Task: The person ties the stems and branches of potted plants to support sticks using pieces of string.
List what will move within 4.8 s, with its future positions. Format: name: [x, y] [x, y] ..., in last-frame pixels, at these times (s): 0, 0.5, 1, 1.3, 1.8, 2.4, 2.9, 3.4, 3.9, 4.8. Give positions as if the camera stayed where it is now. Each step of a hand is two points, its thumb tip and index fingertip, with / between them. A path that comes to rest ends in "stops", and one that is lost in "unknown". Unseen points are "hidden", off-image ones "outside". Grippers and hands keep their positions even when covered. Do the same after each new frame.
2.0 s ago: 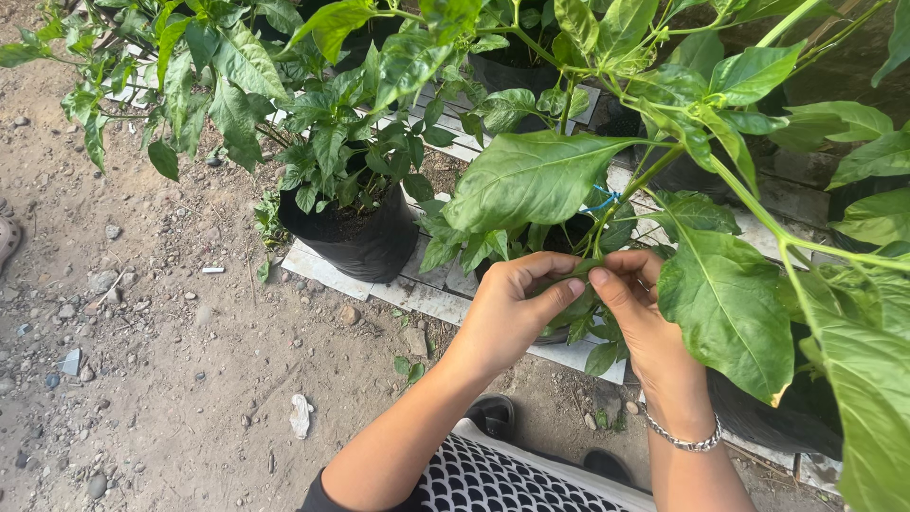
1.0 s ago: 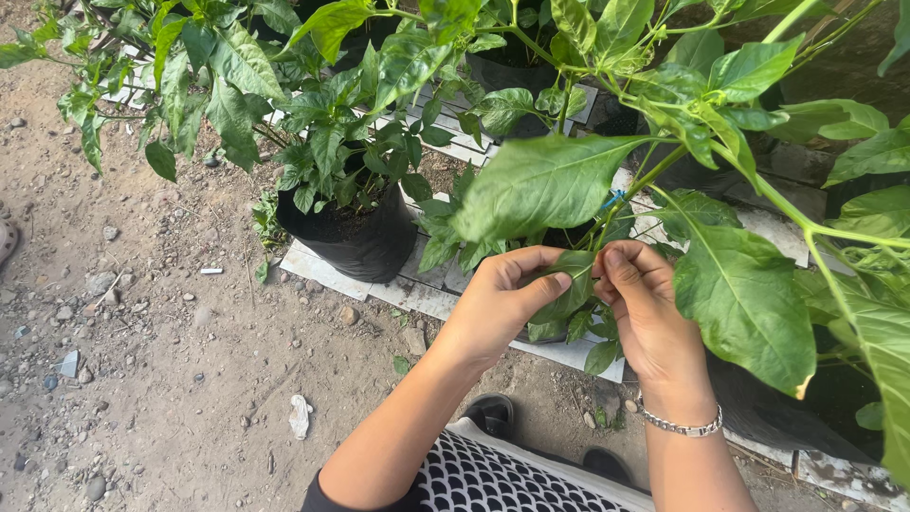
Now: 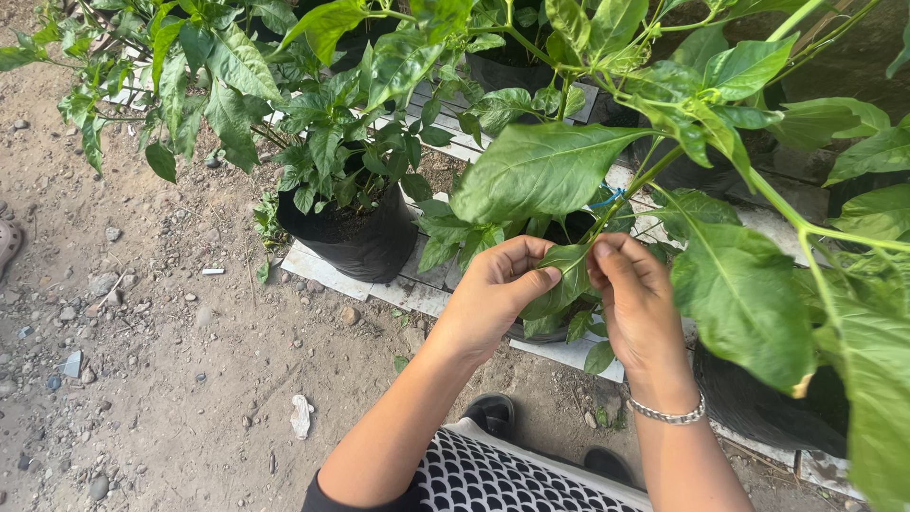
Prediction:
broad pepper leaf with yellowed tip: [741, 302] [741, 302] [741, 302] [741, 302] [739, 281] [792, 280] [653, 123] [614, 161] [632, 245] [594, 259]
left hand: [556, 273]/[563, 260] [557, 272]/[560, 259] [559, 279]/[551, 249] [559, 277]/[547, 244] [562, 280]/[561, 249] [712, 232]/[731, 155] [631, 118]/[633, 118] [598, 141]/[614, 115] [587, 236]/[596, 216] [556, 269]/[572, 262]
right hand: [602, 252]/[590, 251] [592, 264]/[583, 253] [579, 268]/[577, 254] [601, 253]/[584, 249] [700, 259]/[735, 233] [761, 200]/[760, 187] [767, 168]/[774, 131] [710, 153]/[697, 138] [690, 201]/[653, 198] [652, 230]/[616, 226]

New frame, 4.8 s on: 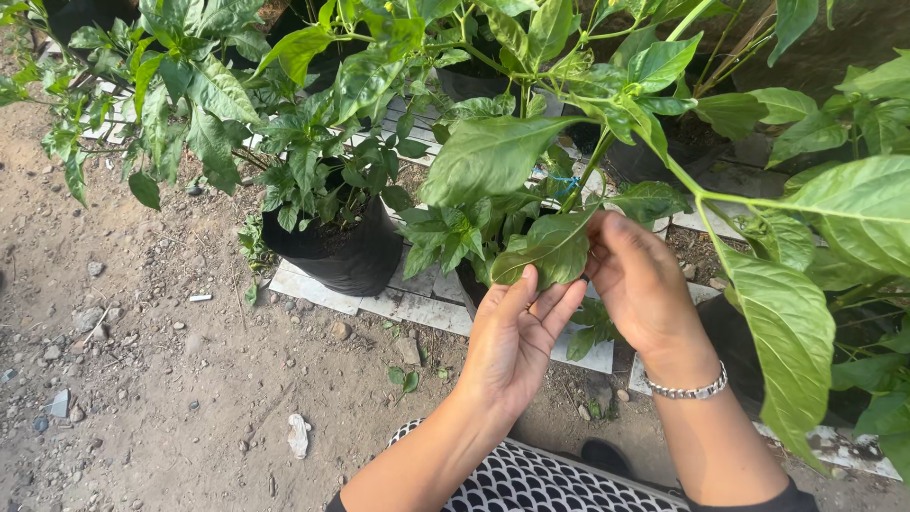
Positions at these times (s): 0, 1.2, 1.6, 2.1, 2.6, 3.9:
broad pepper leaf with yellowed tip: [547, 249] [551, 253] [553, 256] [561, 255] [543, 240] [586, 194]
long light green pepper leaf: [785, 338] [785, 338] [785, 338] [785, 338] [799, 321] outside
left hand: [529, 268]/[544, 260] [529, 276]/[541, 271] [531, 279]/[551, 270] [533, 278]/[555, 269] [512, 268]/[522, 270] [551, 217]/[563, 196]
right hand: [615, 224]/[583, 223] [589, 267]/[581, 242] [600, 263]/[584, 245] [607, 265]/[588, 249] [712, 274]/[729, 270] outside

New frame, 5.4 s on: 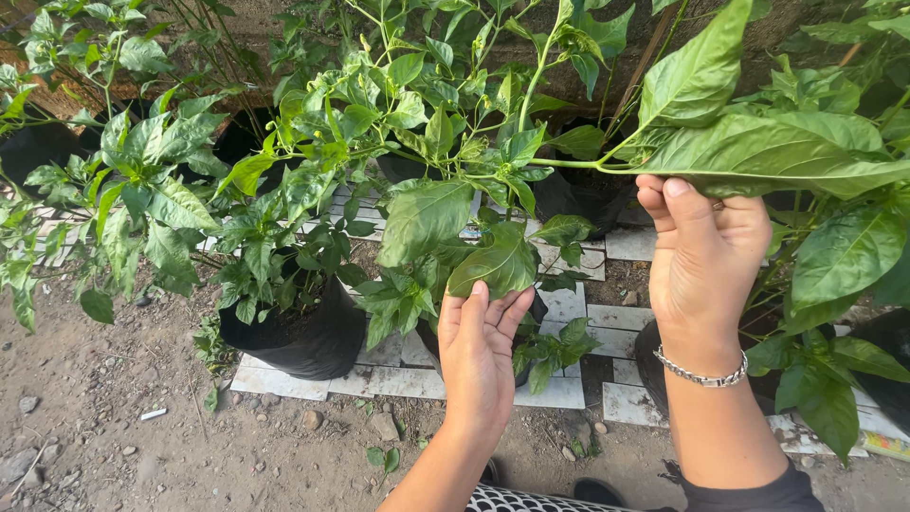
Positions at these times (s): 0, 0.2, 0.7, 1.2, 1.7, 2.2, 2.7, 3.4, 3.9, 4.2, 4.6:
broad pepper leaf with yellowed tip: [498, 263] [497, 264] [496, 265] [493, 266] [487, 268] [476, 272] [457, 274] [457, 274] [463, 278] [471, 277] [473, 280]
long light green pepper leaf: [768, 154] [764, 150] [768, 147] [765, 156] [753, 172] [700, 275] [640, 305] stops
left hand: [476, 285]/[485, 265] [476, 286]/[484, 266] [474, 287]/[485, 267] [474, 288]/[483, 268] [467, 289]/[476, 269] [453, 296]/[465, 277] [436, 299]/[447, 283] [432, 296]/[442, 278] [437, 299]/[449, 281] [443, 300]/[455, 282] [445, 299]/[458, 284]
right hand: [670, 185]/[682, 166] [671, 190]/[686, 164] [689, 194]/[694, 167] [737, 182]/[710, 159] [725, 202]/[708, 175] [687, 299]/[692, 236] [658, 268]/[660, 258] [554, 243]/[544, 231] [569, 243]/[552, 234] [584, 247]/[573, 242] [572, 260]/[567, 250]

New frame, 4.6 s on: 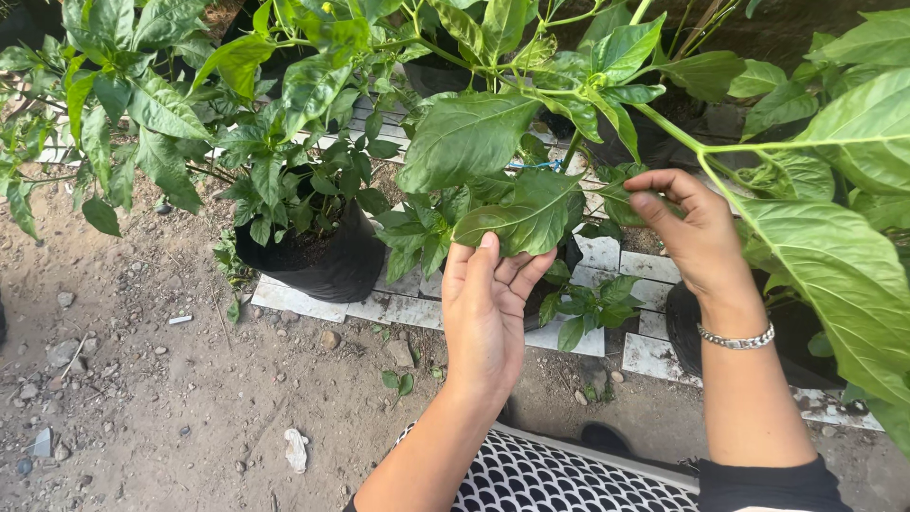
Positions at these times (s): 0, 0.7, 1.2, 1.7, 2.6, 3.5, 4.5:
broad pepper leaf with yellowed tip: [522, 215] [523, 218] [522, 218] [520, 216] [524, 214] [514, 218] [549, 232]
left hand: [487, 235]/[502, 217] [486, 241]/[500, 225] [485, 241]/[499, 222] [484, 240]/[497, 219] [486, 236]/[499, 216] [481, 240]/[494, 220] [514, 278]/[521, 251]
right hand: [637, 199]/[632, 187] [627, 200]/[630, 190] [637, 197]/[653, 176] [650, 193]/[636, 185] [648, 202]/[650, 185] [666, 204]/[667, 193] [586, 235]/[587, 216]

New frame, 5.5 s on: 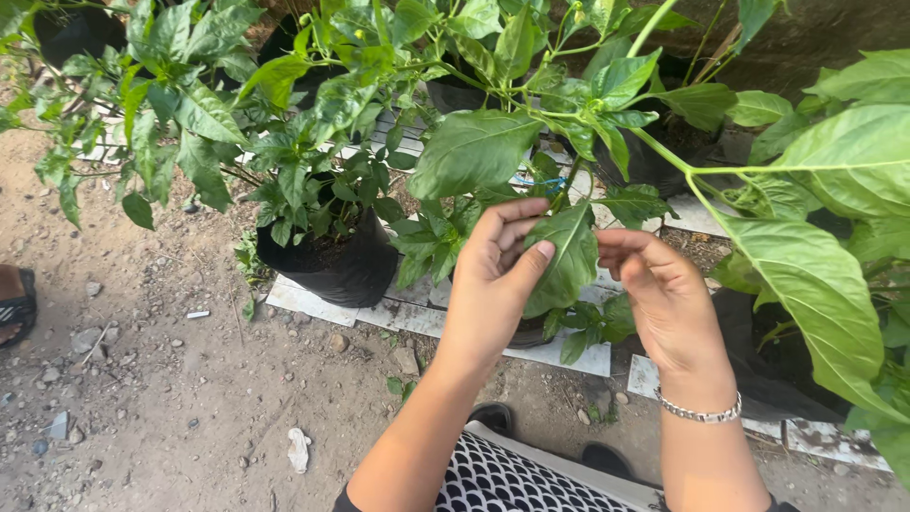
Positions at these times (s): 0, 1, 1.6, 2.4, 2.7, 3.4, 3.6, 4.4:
left hand: [553, 247]/[545, 203] [541, 247]/[535, 207] [539, 245]/[531, 209] [541, 253]/[531, 214] [543, 251]/[531, 214] [539, 251]/[522, 212] [541, 250]/[524, 212] [541, 246]/[517, 208]
right hand: [622, 264]/[604, 240] [644, 350]/[643, 293] [613, 279]/[619, 265] [570, 233]/[571, 230] [575, 222]/[572, 228] [576, 224]/[572, 230] [579, 222]/[575, 230] [573, 239]/[571, 233]

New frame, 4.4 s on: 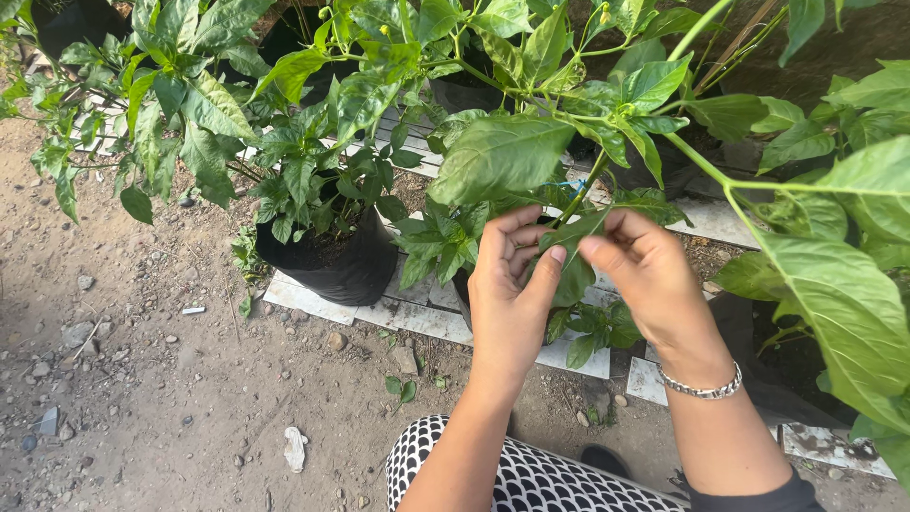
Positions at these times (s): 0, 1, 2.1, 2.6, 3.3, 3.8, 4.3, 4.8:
left hand: [562, 250]/[538, 211] [570, 272]/[543, 220] [569, 271]/[540, 219] [571, 275]/[541, 222] stops
right hand: [592, 242]/[589, 236] [595, 244]/[588, 242] [588, 250]/[577, 229] [602, 229]/[593, 237] [627, 220]/[607, 224] [617, 221]/[607, 217] [621, 227]/[611, 222] [625, 222]/[613, 219]

